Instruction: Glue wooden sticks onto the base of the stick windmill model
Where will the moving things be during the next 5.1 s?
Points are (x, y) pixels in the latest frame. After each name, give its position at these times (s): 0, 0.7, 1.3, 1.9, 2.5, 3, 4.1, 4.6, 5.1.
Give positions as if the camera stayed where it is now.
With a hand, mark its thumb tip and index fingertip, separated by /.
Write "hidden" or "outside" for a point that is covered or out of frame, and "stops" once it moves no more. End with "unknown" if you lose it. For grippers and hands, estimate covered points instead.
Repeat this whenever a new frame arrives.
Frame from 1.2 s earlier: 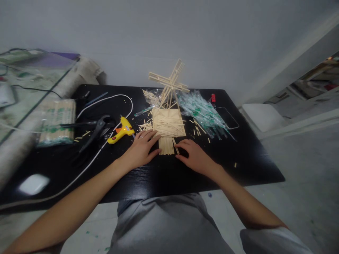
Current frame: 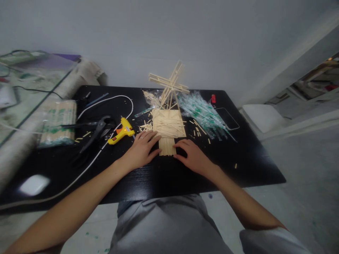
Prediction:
short wooden stick: hidden hidden (169, 135) (176, 136) (179, 145) (178, 145) stops
left hand: (160, 150)/(163, 137) (159, 148)/(162, 137) (159, 148)/(160, 137) (158, 148)/(159, 137) (158, 147)/(160, 138) (158, 147)/(160, 138) (159, 148)/(160, 138) (159, 147)/(161, 139) (158, 146)/(159, 145)
right hand: (175, 155)/(172, 148) (179, 138)/(176, 138) (178, 136)/(174, 139) (186, 139)/(183, 138) (185, 152)/(182, 150) (182, 152)/(180, 149) (179, 155)/(174, 150) stops

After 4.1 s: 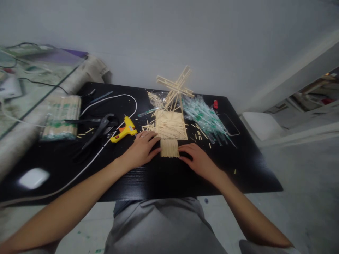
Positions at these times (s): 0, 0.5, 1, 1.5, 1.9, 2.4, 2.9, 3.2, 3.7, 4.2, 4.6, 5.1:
short wooden stick: hidden hidden hidden hidden hidden hidden hidden hidden (173, 135) (184, 149) (181, 148) (179, 149)
left hand: (160, 148)/(162, 140) (160, 148)/(163, 140) (160, 147)/(161, 146) (160, 151)/(164, 148) (161, 152)/(165, 149) (161, 152)/(164, 150) (160, 149)/(163, 146) (160, 149)/(162, 146) (160, 148)/(162, 146) stops
right hand: (180, 157)/(176, 152) (181, 156)/(175, 153) (180, 157)/(176, 151) (179, 155)/(175, 150) (176, 156)/(173, 149) (176, 156)/(173, 149) (180, 140)/(179, 140) (178, 138)/(177, 139) (180, 137)/(179, 140) (191, 155)/(191, 158) (185, 155)/(185, 157) (182, 154)/(180, 152)

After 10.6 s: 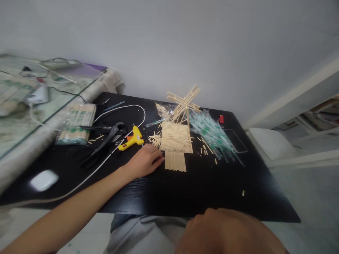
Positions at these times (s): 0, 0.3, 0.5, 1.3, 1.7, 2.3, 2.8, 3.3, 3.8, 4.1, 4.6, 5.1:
short wooden stick: hidden hidden hidden (180, 144) (176, 151) (177, 155) (177, 154) (176, 156) (175, 157) (175, 156) (176, 150) (176, 149)
left hand: (163, 158)/(160, 160) (163, 158)/(160, 161) (163, 158)/(160, 161) (163, 157)/(160, 160) (164, 160)/(166, 158) (169, 175)/(180, 161) (167, 171)/(175, 159) (167, 170)/(171, 162) (166, 169)/(171, 163) (166, 169)/(170, 163) (163, 158)/(168, 154) (165, 159)/(169, 149)

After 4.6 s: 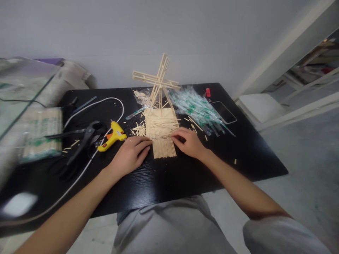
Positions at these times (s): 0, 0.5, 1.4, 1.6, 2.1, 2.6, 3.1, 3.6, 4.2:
short wooden stick: hidden hidden hidden hidden hidden (168, 132) (176, 130) (178, 143) (176, 146)
right hand: (173, 138)/(170, 139) (174, 134)/(171, 136) (172, 134)/(172, 136) (173, 134)/(172, 136) (172, 134)/(172, 137) (177, 131)/(176, 133) (186, 131)/(181, 134) (185, 151)/(180, 150) (181, 150)/(177, 151)

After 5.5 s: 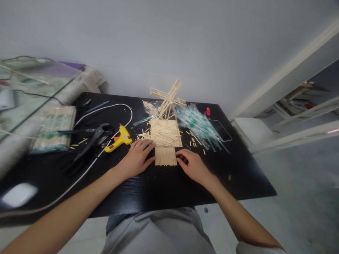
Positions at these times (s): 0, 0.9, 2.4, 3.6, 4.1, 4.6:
short wooden stick: hidden hidden (169, 140) (167, 145) (165, 151) (165, 153)
left hand: (155, 157)/(158, 145) (155, 159)/(159, 159) (152, 153)/(154, 154) (152, 154)/(154, 154) (152, 154)/(153, 154) (154, 159)/(159, 156)
right hand: (179, 158)/(174, 157) (178, 158)/(172, 156) (176, 143)/(175, 143) (174, 147)/(172, 147) (168, 152)/(173, 152) (169, 152)/(171, 153)

